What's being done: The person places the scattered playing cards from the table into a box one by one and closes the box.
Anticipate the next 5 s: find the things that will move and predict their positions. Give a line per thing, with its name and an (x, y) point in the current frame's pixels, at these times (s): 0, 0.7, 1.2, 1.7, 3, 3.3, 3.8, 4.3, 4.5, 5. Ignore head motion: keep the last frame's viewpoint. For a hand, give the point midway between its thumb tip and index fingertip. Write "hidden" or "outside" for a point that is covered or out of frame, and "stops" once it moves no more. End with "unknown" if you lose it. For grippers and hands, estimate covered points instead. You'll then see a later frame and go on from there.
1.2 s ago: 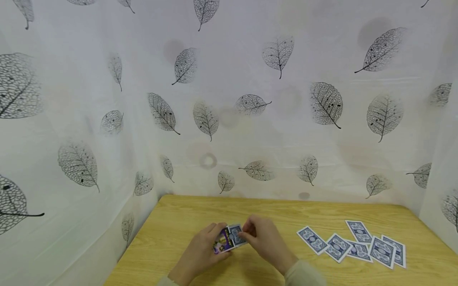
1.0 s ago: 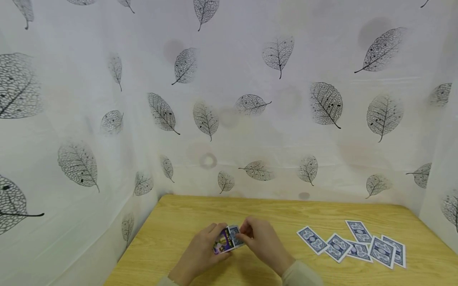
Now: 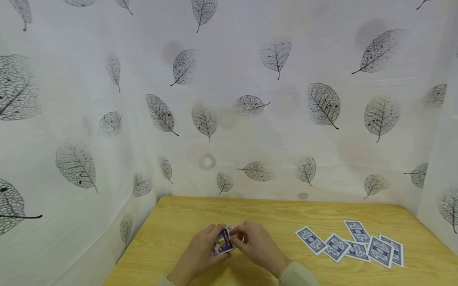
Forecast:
blue-backed playing card: (311, 240) (310, 240) (309, 240) (306, 236) (308, 240) (308, 240) (301, 231) (290, 227) (285, 226) (271, 226)
right hand: (229, 239) (278, 230) (304, 239) (302, 237) (311, 235) (311, 232) (306, 222) (297, 220) (294, 219) (280, 219)

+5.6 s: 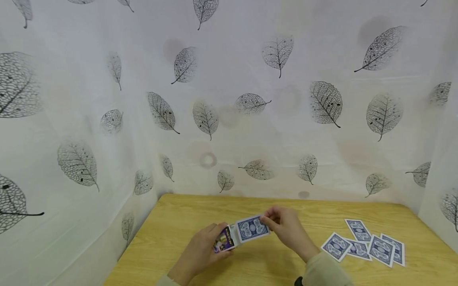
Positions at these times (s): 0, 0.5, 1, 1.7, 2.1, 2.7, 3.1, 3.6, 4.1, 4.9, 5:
blue-backed playing card: (253, 228) (245, 232) (242, 234) (238, 235) (237, 235) (233, 234) (232, 233) hidden hidden hidden hidden
right hand: (262, 221) (254, 225) (247, 227) (241, 230) (237, 231) (232, 234) (230, 235) (237, 235) (277, 228) (334, 240) (334, 240)

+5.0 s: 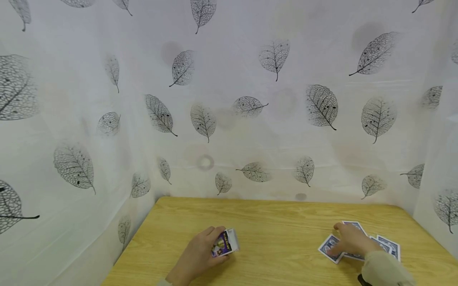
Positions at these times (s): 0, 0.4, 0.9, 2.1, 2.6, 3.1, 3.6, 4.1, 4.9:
blue-backed playing card: (332, 249) (334, 247) (334, 247) (328, 236) (313, 226) (294, 224) (278, 225) (263, 229) (250, 232)
right hand: (332, 242) (334, 243) (334, 245) (334, 228) (322, 221) (304, 222) (290, 225) (275, 227) (262, 230)

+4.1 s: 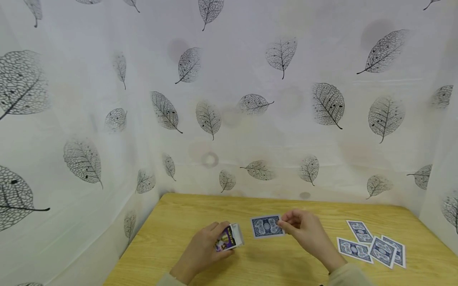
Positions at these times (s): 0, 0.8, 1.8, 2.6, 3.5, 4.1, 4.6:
blue-backed playing card: (268, 226) (255, 229) (245, 234) (240, 236) (237, 233) hidden hidden
right hand: (279, 225) (267, 228) (253, 233) (242, 237) (236, 239) (250, 237) (295, 229)

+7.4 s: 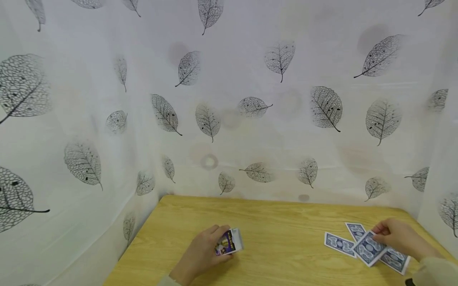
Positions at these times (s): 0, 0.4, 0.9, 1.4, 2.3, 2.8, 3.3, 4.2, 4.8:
blue-backed playing card: (370, 248) (360, 238) (343, 231) (320, 225) (278, 229) (256, 230) (247, 234) (240, 238) (237, 238)
right hand: (374, 239) (366, 230) (351, 223) (331, 222) (288, 227) (267, 227) (259, 231) (244, 236) (239, 238)

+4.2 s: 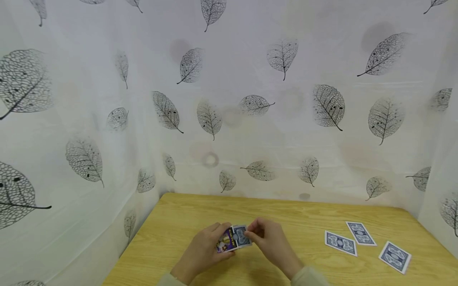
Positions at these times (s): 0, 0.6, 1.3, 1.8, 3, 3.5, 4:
blue-backed playing card: (341, 243) (341, 243) (341, 243) (341, 243) (330, 236) (328, 239) (329, 244)
right hand: (245, 234) (240, 237) (236, 238) (237, 240) (320, 233) (322, 242) (325, 242)

